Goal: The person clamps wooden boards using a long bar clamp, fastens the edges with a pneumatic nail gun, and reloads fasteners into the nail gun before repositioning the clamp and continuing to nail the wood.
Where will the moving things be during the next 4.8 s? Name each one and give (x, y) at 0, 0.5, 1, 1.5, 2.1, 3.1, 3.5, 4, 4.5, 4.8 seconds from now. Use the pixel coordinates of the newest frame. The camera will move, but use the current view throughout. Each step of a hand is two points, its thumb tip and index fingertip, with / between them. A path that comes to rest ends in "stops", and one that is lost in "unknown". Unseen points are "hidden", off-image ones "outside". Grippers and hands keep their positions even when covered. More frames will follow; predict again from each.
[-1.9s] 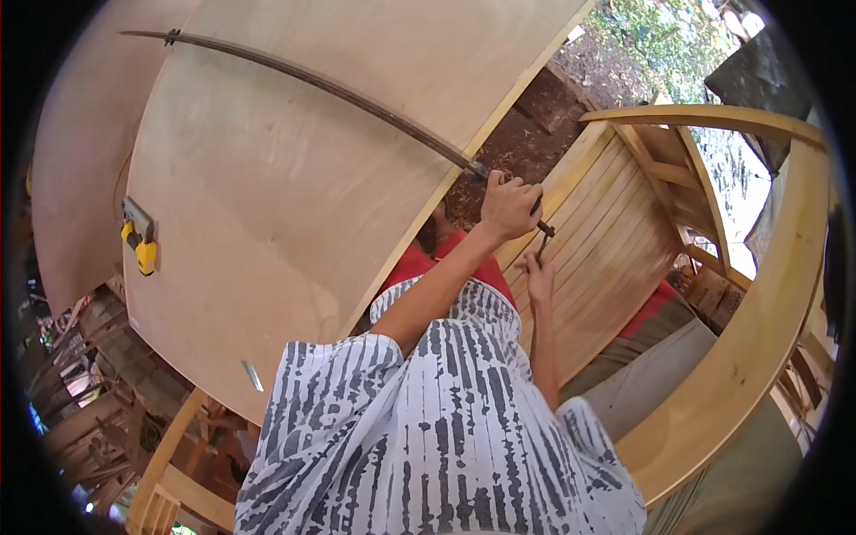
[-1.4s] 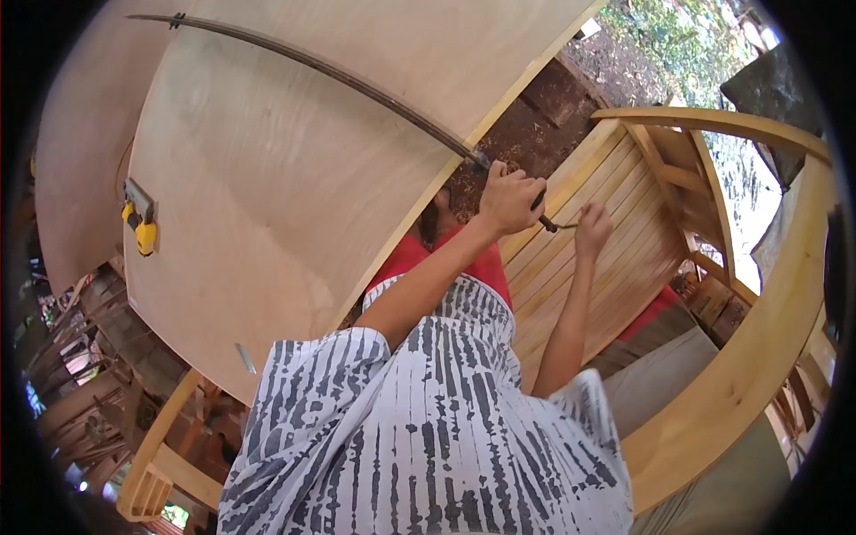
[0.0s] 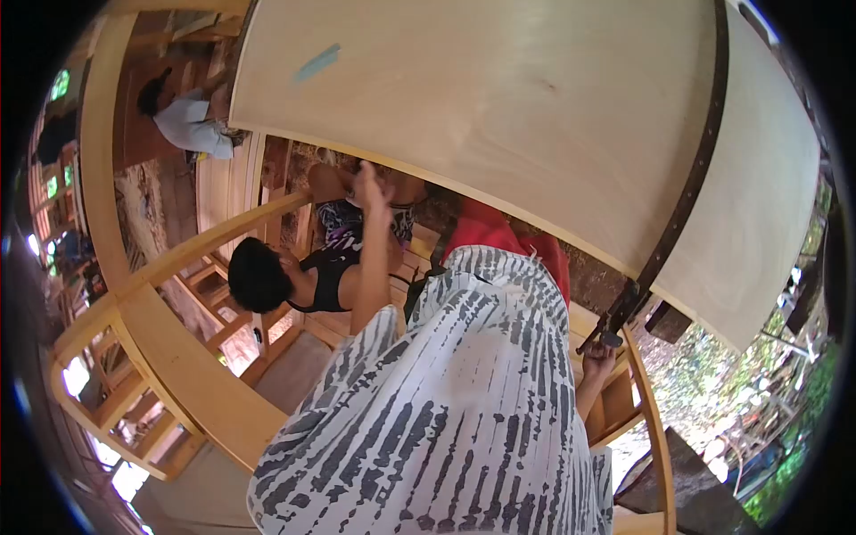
long metal bar clamp: (704, 154) (728, 153) (730, 178) (721, 143) (596, 65) (517, 94) (530, 127) (528, 109) (539, 137) (540, 137)
left hand: (362, 163)/(366, 167) (559, 178)/(563, 152) (658, 239)/(660, 217) (723, 134)/(714, 145) (611, 57)/(594, 53) (418, 97)/(419, 65) (478, 172)/(492, 151) (474, 298)/(478, 290) (475, 293)/(478, 291) (468, 294)/(471, 292)
right hand: (614, 343)/(609, 338) (571, 350)/(561, 350) (630, 341)/(616, 331) (584, 320)/(564, 314) (512, 283)/(494, 277) (478, 252)/(455, 248) (490, 267)/(468, 265) (467, 294)/(450, 288) (446, 316)/(440, 310) (487, 340)/(487, 335)

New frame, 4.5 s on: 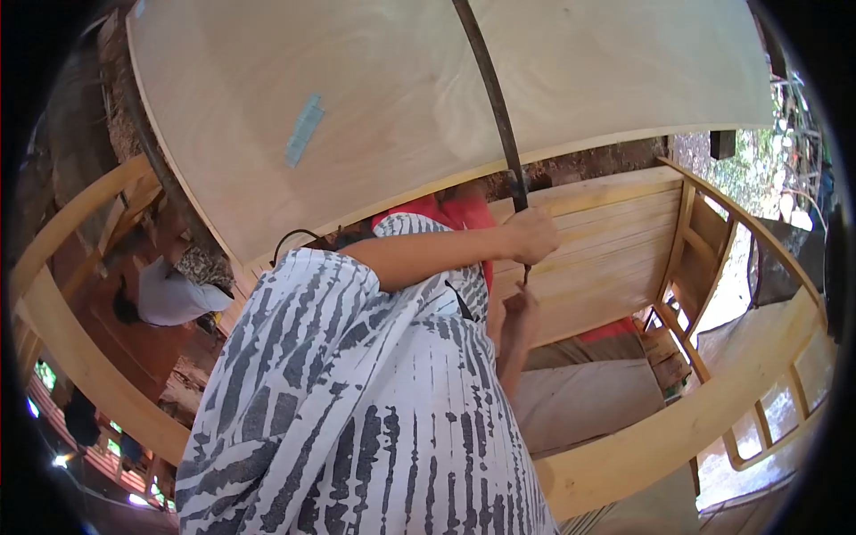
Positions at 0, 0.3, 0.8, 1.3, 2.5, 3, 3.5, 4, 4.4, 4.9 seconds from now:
long metal bar clamp: (487, 74) (485, 72) (478, 44) outside stops
yellow pneumatic nail gun: hidden hidden hidden hidden hidden hidden (154, 242) (170, 246) (244, 207) (213, 239)
left hand: (535, 249)/(535, 245) (528, 254)/(529, 249) (537, 255)/(540, 252) (247, 151)/(212, 153) (208, 210)/(208, 221) (212, 202)/(210, 211) (281, 215)/(250, 238) (275, 207)/(247, 235) (304, 226)/(319, 223) (325, 224)/(334, 224)
right hand: (522, 283)/(514, 282) (573, 277)/(568, 272) (564, 242)/(555, 242) (626, 19)/(634, 5) unknown

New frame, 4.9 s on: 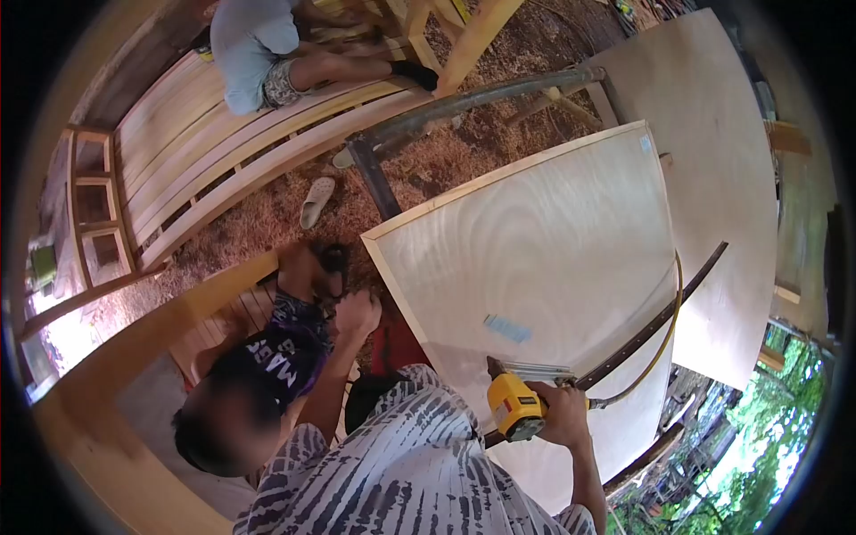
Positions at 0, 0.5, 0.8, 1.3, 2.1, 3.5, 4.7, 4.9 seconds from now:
yellow pneumatic nail gun: (524, 401) (524, 393) (519, 399) (516, 394) (522, 408) (531, 417) (502, 373) (485, 366)
left hand: (371, 295)/(365, 297) (373, 298)/(367, 301) (376, 292)/(369, 299) (380, 291)/(374, 292) (381, 287)/(369, 272) (420, 290)/(401, 249) stops
right hand: (523, 417)/(523, 388) (524, 413)/(526, 382) (520, 415)/(522, 385) (520, 407)/(523, 376) (517, 403)/(513, 381) (526, 423)/(528, 398) (500, 387)/(502, 357) (480, 379)/(483, 348)

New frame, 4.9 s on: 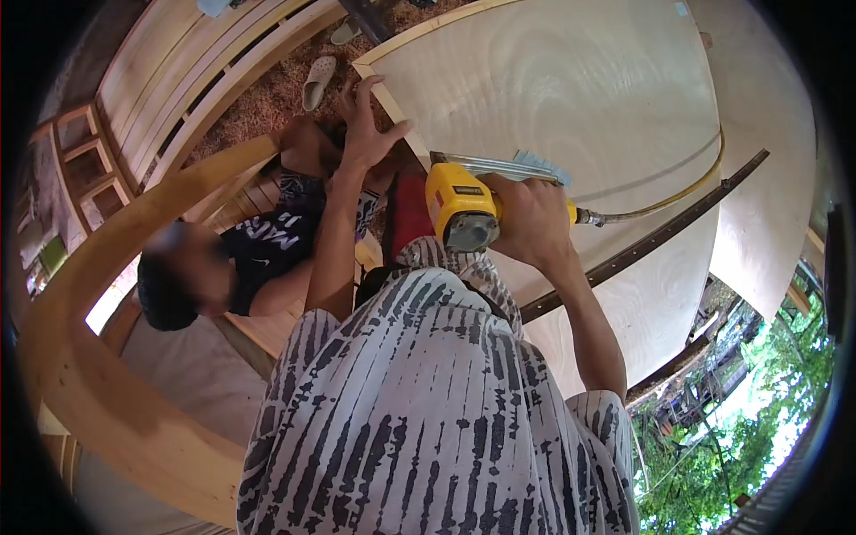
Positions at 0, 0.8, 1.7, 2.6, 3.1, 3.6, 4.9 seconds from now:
yellow pneumatic nail gun: (476, 202) (514, 256) (514, 256) (486, 215) (482, 214) (482, 214) (527, 268)
left hand: (410, 127)/(380, 79) (428, 154)/(412, 115) (444, 169)/(422, 129) (442, 169)/(421, 128) (445, 172)/(421, 130) (436, 169)/(416, 132) (461, 198)/(447, 163)
right hand: (476, 226)/(479, 186) (514, 270)/(515, 241) (519, 270)/(517, 242) (494, 233)/(491, 202) (490, 232)/(486, 201) (484, 232)/(488, 204) (532, 282)/(529, 256)

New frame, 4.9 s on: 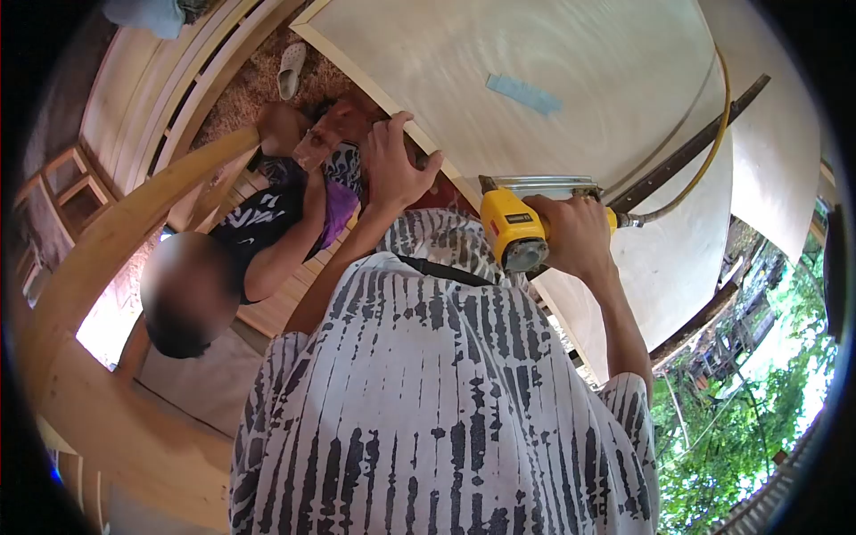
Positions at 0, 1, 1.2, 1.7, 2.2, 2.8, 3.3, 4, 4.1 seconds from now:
yellow pneumatic nail gun: (524, 221) (488, 205) (487, 205) (501, 217) (534, 226) (545, 223) (566, 244) (512, 226) (508, 223)
left hand: (437, 152)/(412, 116) (440, 157)/(402, 117) (440, 158)/(403, 118) (412, 159)/(384, 125) (423, 190)/(415, 161) (396, 160)/(373, 130) (458, 171)/(428, 137) (442, 174)/(412, 137) (439, 172)/(408, 136)
right hand: (533, 236)/(525, 206) (498, 222)/(496, 191) (496, 223)/(494, 193) (509, 230)/(511, 204) (538, 239)/(539, 215) (557, 240)/(556, 210) (570, 256)/(571, 229) (523, 239)/(513, 210) (519, 233)/(508, 205)

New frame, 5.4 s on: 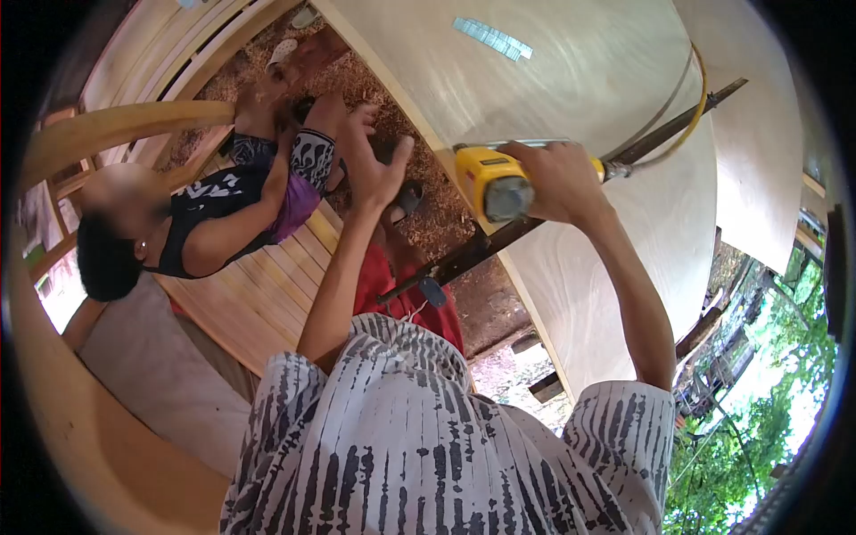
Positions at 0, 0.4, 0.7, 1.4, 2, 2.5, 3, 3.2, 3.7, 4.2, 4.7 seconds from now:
yellow pneumatic nail gun: (503, 175) (540, 204) (491, 191) (464, 190) (461, 203) (499, 230) (497, 247) (487, 251) (467, 251) (469, 244) (486, 250)
left hand: (415, 139)/(381, 106) (444, 163)/(425, 129) (419, 148)/(401, 120) (410, 167)/(386, 133) (408, 171)/(384, 138) (414, 197)/(395, 170) (430, 212)/(411, 174) (427, 205)/(402, 171) (425, 207)/(397, 170) (433, 210)/(405, 175) (331, 234)/(316, 222)
right hand: (522, 195)/(510, 160) (547, 219)/(540, 182) (501, 204)/(492, 165) (474, 205)/(470, 175) (465, 224)/(464, 184) (504, 245)/(498, 211) (508, 259)/(498, 228) (497, 262)/(489, 233) (479, 257)/(470, 234) (479, 245)/(472, 228) (493, 259)/(488, 231)

